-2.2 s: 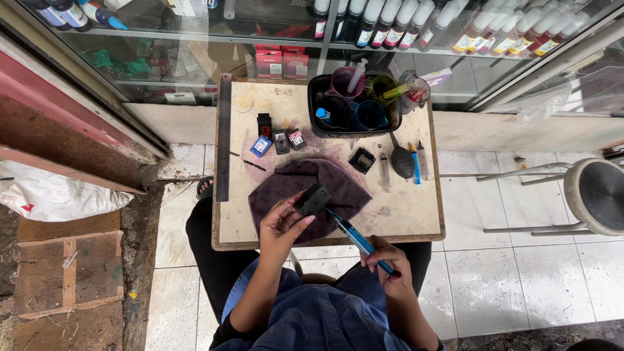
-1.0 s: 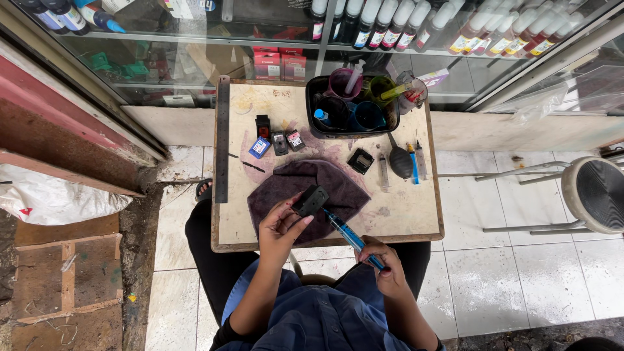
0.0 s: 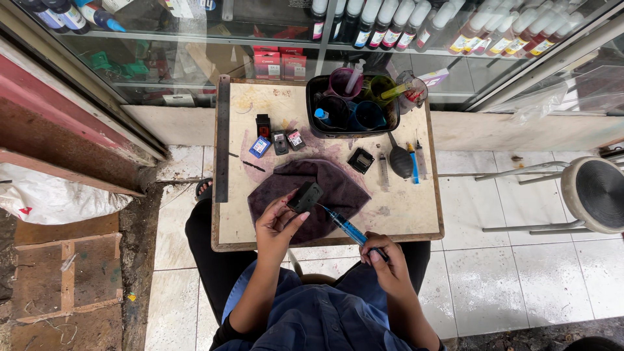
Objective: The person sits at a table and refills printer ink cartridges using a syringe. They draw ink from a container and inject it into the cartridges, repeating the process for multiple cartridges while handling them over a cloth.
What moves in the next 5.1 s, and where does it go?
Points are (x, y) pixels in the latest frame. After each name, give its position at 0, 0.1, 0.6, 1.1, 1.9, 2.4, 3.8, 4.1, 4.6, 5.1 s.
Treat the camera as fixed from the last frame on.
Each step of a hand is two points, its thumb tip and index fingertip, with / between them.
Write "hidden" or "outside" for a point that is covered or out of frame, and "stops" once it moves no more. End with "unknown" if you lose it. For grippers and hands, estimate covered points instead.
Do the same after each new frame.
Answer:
black ink cartridge: (305, 198) (305, 198) (307, 199) (307, 200) (306, 203) (310, 207) (317, 207) stops
blue ink syringe: (352, 230) (352, 230) (350, 232) (349, 232) (347, 241) (350, 246) (350, 232) stops
left hand: (305, 217)/(293, 211) (304, 218)/(292, 211) (306, 219)/(296, 210) (307, 220)/(295, 204) (302, 222)/(293, 207) (305, 227)/(296, 210) (312, 224)/(304, 206) (312, 223)/(303, 205) (313, 223)/(304, 203) (312, 225)/(304, 208)
right hand: (373, 252)/(364, 251) (373, 251)/(364, 252) (368, 252)/(360, 253) (366, 251)/(360, 254) (372, 278)/(353, 261) (374, 285)/(356, 269) (373, 262)/(355, 247) stops

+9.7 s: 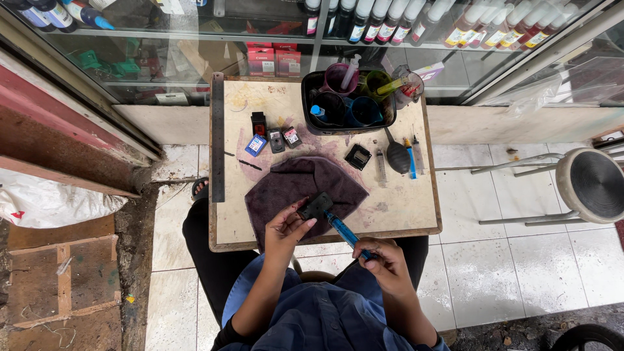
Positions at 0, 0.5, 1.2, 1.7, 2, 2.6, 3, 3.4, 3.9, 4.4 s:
black ink cartridge: (315, 207) (315, 206) (311, 184) (321, 169) stops
blue ink syringe: (347, 234) (347, 233) (419, 156) (390, 99) (381, 96) (380, 107) (375, 105) stops
left hand: (312, 224)/(302, 210) (311, 223)/(301, 206) (307, 193)/(295, 178) (325, 167)/(316, 151) (368, 120)/(365, 102) (373, 116)/(371, 102) (372, 113)/(370, 110) (366, 113)/(362, 113) (368, 114)/(364, 112) (369, 113)/(367, 110)
right hand: (368, 261)/(354, 252) (368, 259)/(354, 250) (432, 161)/(424, 155) (399, 87)/(395, 80) (384, 84)/(380, 78) (384, 92)/(379, 88) (375, 93)/(375, 90) (375, 97)/(375, 101) (376, 98)/(382, 113) (377, 95)/(384, 114)

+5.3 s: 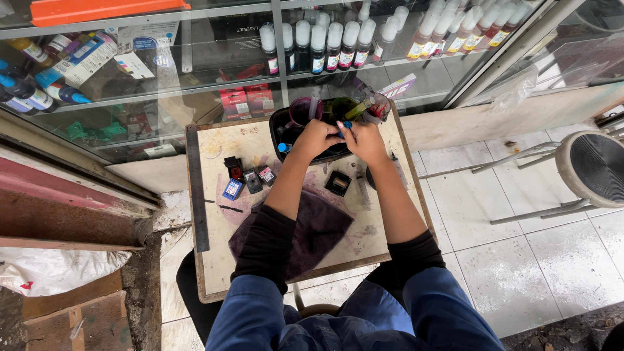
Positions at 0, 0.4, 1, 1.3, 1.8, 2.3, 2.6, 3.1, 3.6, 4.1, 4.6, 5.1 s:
black ink cartridge: (286, 211) (286, 211) (286, 211) (286, 211) (279, 217) (272, 228) (263, 234) (256, 238) stops
blue ink syringe: (343, 130) (343, 130) (345, 132) (345, 134) (344, 139) (343, 134) (347, 138) (352, 140) (352, 140) (351, 139) (352, 140) (368, 173)
left hand: (340, 140)/(339, 136) (340, 139)/(337, 137) (343, 157)/(332, 132) (294, 217)/(284, 200) (286, 233)/(270, 213) (279, 231)/(272, 219) (272, 243)/(263, 232) (265, 248)/(256, 238) (264, 252)/(256, 240) (259, 248)/(251, 235) (261, 251)/(248, 234) (261, 247)/(247, 228)
right hand: (341, 122)/(352, 139) (341, 123)/(351, 138) (343, 121)/(343, 123) (342, 126)/(347, 130) (343, 131)/(345, 132) (350, 123)/(349, 133) (355, 127)/(353, 132) (360, 128)/(359, 132) (359, 129)/(357, 134) (362, 128)/(357, 134) (361, 130)/(358, 135) (399, 178)/(384, 165)

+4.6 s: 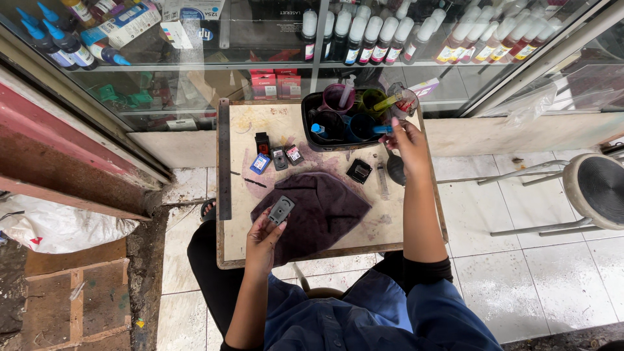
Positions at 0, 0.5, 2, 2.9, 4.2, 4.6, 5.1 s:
black ink cartridge: (281, 210) (288, 207) (314, 209) (314, 209) (317, 212) stops
blue ink syringe: (384, 129) (399, 160) (361, 240) (353, 239) (348, 247) stops
left hand: (284, 225)/(273, 207) (288, 219)/(276, 200) (311, 228)/(300, 213) (313, 227)/(303, 209) (314, 230)/(305, 214) stops
right hand: (394, 119)/(389, 125) (429, 166)/(416, 153) (392, 270)/(375, 258) (386, 269)/(363, 257) (374, 283)/(354, 269) stops

